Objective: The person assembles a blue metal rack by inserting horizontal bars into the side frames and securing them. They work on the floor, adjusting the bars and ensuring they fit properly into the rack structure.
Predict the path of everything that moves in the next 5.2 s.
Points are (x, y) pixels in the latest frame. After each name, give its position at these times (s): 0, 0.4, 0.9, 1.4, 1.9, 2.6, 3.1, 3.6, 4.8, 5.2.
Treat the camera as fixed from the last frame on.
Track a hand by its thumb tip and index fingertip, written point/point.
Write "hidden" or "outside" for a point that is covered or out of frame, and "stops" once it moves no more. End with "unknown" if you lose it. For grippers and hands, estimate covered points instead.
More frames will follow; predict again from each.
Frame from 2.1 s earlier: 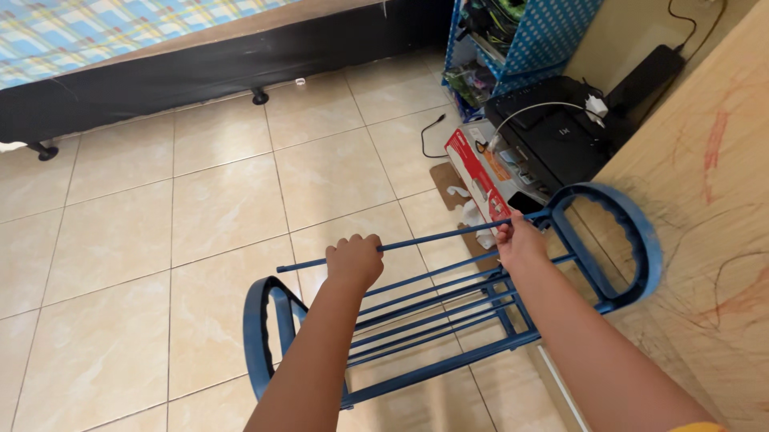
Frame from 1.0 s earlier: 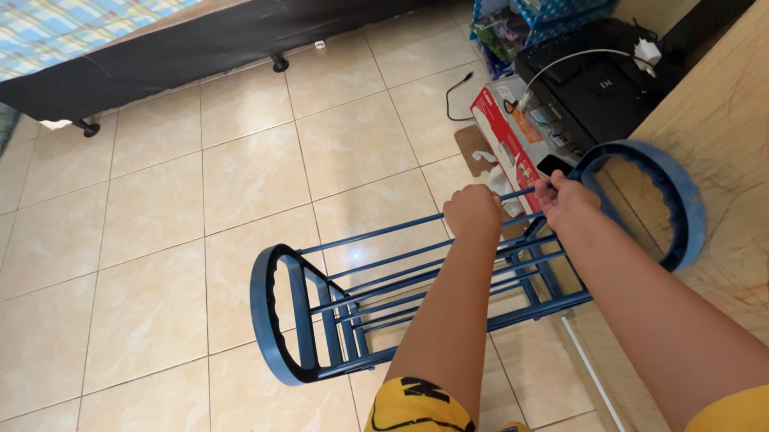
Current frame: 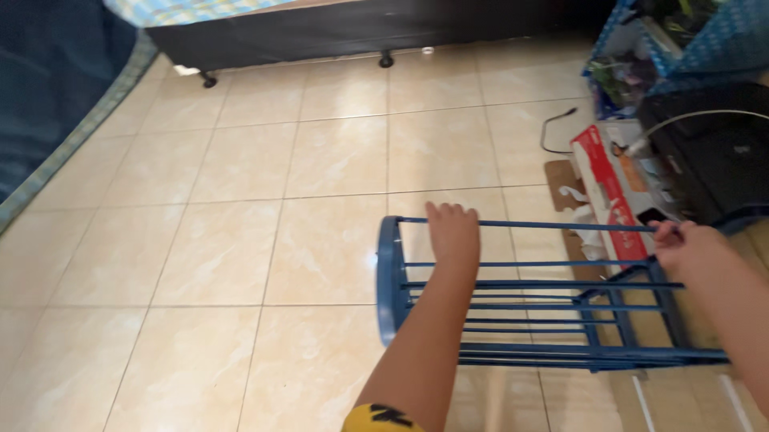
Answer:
blue shoe rack: (565, 298) (531, 293) (536, 290) (541, 294) (551, 299) (527, 302) (508, 295) (542, 289) (548, 295) (543, 289)
blue metal bar: (553, 226) (532, 213) (547, 222) (548, 223) (553, 224) (536, 225) (499, 222) (536, 226) (554, 247) (552, 239)
left hand: (468, 224)/(468, 214) (473, 221)/(471, 210) (465, 233)/(458, 209) (450, 242)/(437, 220) (386, 251)/(384, 231) (413, 250)/(398, 234) (414, 248)/(398, 234) (396, 265)/(391, 246) (396, 253)/(391, 235) (393, 258)/(390, 241)
right hand: (685, 216)/(668, 215) (601, 203)/(600, 195) (488, 221)/(488, 217) (468, 219)/(462, 211) (468, 221)/(448, 210) (447, 222)/(426, 210) (425, 217)/(403, 209) (429, 227)/(396, 216) (433, 250)/(401, 235) (428, 244)/(402, 231)

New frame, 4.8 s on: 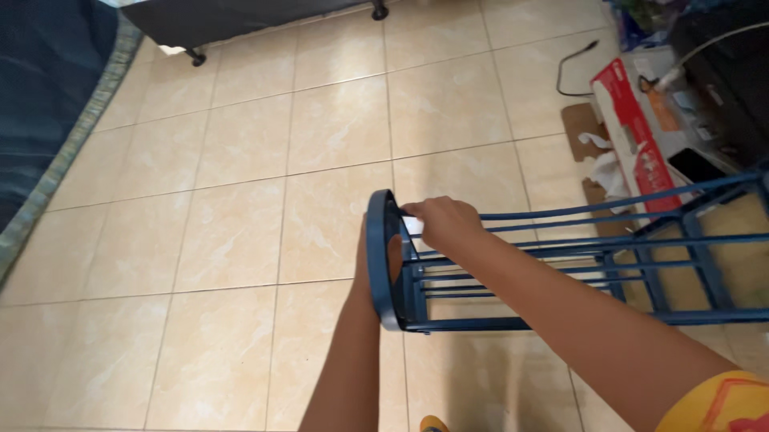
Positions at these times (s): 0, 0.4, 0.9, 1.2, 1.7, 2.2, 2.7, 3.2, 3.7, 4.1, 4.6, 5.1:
blue shoe rack: (565, 264) (559, 257) (567, 259) (563, 255) (554, 269) (576, 257) (567, 255) (578, 256) (589, 256) (579, 256) (568, 255) (568, 257)
blue metal bar: (571, 211) (568, 203) (567, 194) (569, 193) (561, 195) (563, 194) (550, 192) (551, 195) (562, 193) (556, 194) stops
left hand: (396, 228)/(389, 209) (393, 234)/(389, 216) (396, 231)/(389, 217) (406, 218)/(402, 209) (396, 134)/(381, 110) (503, 210)/(505, 201) (494, 205)/(499, 205) (497, 210)/(501, 210) (521, 211)/(526, 203) (525, 206)/(525, 198) (523, 204)/(525, 201) (520, 201)/(524, 201)
right hand: (436, 223)/(400, 208) (430, 216)/(401, 204) (418, 215)/(414, 208) (429, 202)/(428, 201) (472, 206)/(466, 187) (647, 204)/(636, 178) (698, 191)/(681, 167) (690, 186)/(672, 172) (690, 191)/(674, 178) (686, 186)/(673, 175) (682, 182)/(663, 172) (672, 180)/(661, 171)

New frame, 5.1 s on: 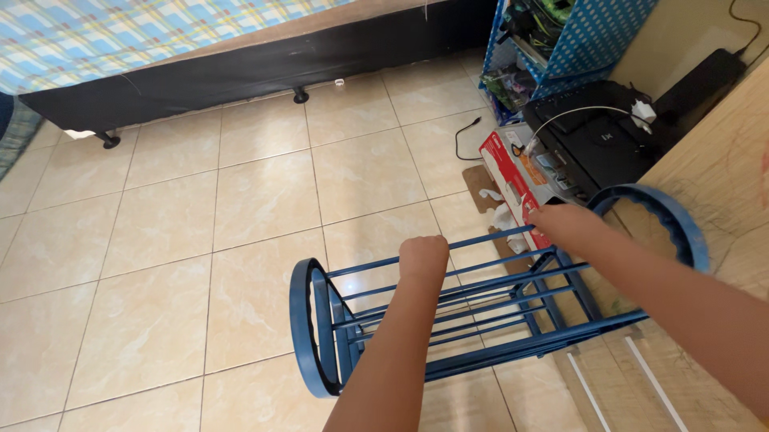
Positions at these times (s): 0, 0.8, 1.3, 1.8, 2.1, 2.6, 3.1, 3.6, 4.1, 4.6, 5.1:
blue shoe rack: (478, 300) (472, 299) (481, 303) (475, 300) (476, 302) (481, 297) (482, 303) (475, 303) (478, 306) (467, 315) (467, 310)
left hand: (433, 256)/(435, 256) (427, 257)/(432, 255) (442, 278)/(448, 258) (438, 309)/(445, 300) (439, 310)/(445, 303) (432, 308)/(439, 291) (374, 325)/(380, 322) (373, 322)/(380, 323) (435, 350)/(430, 343) (429, 369)/(421, 365) (430, 367)/(425, 363)
right hand: (538, 228)/(531, 222) (547, 236)/(537, 223) (576, 292)/(570, 268) (561, 278)/(563, 269) (562, 279)/(567, 273) (565, 277)/(569, 269) (553, 286)/(550, 274) (494, 333)/(492, 306) (447, 371)/(438, 350) (450, 369)/(443, 352) (456, 367)/(445, 348)

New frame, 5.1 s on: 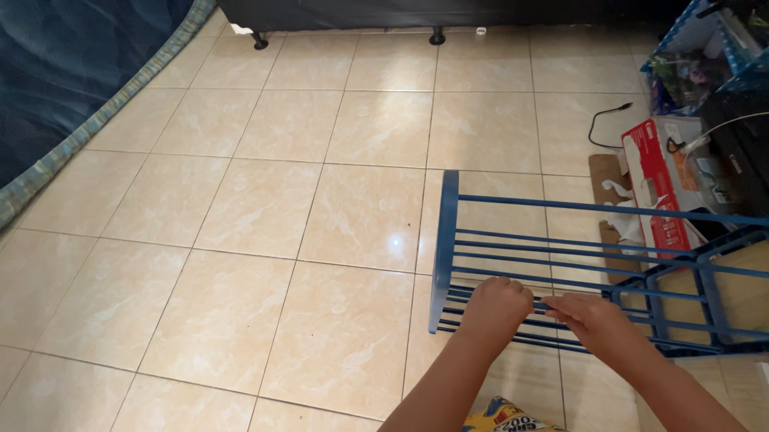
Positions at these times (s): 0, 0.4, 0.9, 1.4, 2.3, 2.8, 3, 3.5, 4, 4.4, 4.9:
blue shoe rack: (589, 270) (601, 272) (549, 281) (551, 280) (558, 283) (569, 280) (571, 279) (566, 279) (570, 279) (570, 278) (596, 273)
left hand: (529, 309)/(524, 304) (470, 312)/(471, 293) (451, 302)/(424, 274) (459, 311)/(425, 275) (444, 299)/(430, 277) (449, 300)/(431, 278) (448, 298)/(431, 279) (444, 299)/(427, 280) (444, 300)/(427, 279) (445, 296)/(430, 281) (448, 302)/(427, 280)
right hand: (552, 320)/(544, 300) (484, 311)/(479, 286) (452, 297)/(457, 290) (453, 292)/(459, 289) (459, 304)/(463, 291) (459, 298)/(453, 292) (456, 296)/(452, 290) (448, 299)/(446, 293) (449, 292)/(452, 303) (466, 302)/(471, 301) (474, 308)/(478, 297)

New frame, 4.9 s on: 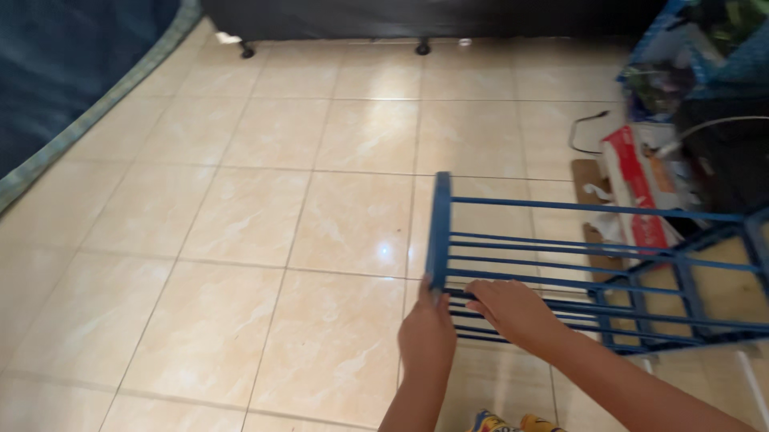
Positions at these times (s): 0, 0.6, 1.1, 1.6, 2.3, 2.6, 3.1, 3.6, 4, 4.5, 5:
blue shoe rack: (583, 266) (592, 263) (582, 254) (571, 258) (570, 258) (572, 254) (568, 261) (579, 260) stops
left hand: (444, 298)/(423, 277) (606, 339)/(597, 327) (722, 334)/(739, 324) (763, 331)/(743, 328) (766, 330)/(756, 331) (759, 329)/(759, 326) outside/(756, 331) (756, 335)/(739, 333) (762, 335)/(740, 334) (739, 339)/(745, 335) (721, 270)/(719, 259)
right hand: (468, 303)/(473, 293) (691, 333)/(683, 305) outside outside outside outside outside outside outside outside outside

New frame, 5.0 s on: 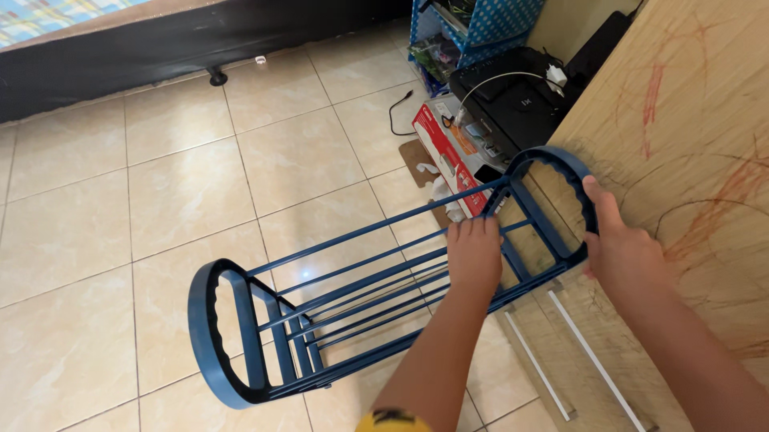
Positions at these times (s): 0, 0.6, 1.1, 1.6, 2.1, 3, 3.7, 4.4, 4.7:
left hand: (499, 237)/(495, 228) (514, 231)/(515, 227) (520, 227)/(518, 224) (522, 230)/(523, 228) (509, 234)/(502, 227) (514, 234)/(508, 231) (511, 234)/(507, 224) (518, 236)/(512, 232) (512, 235)/(509, 233)

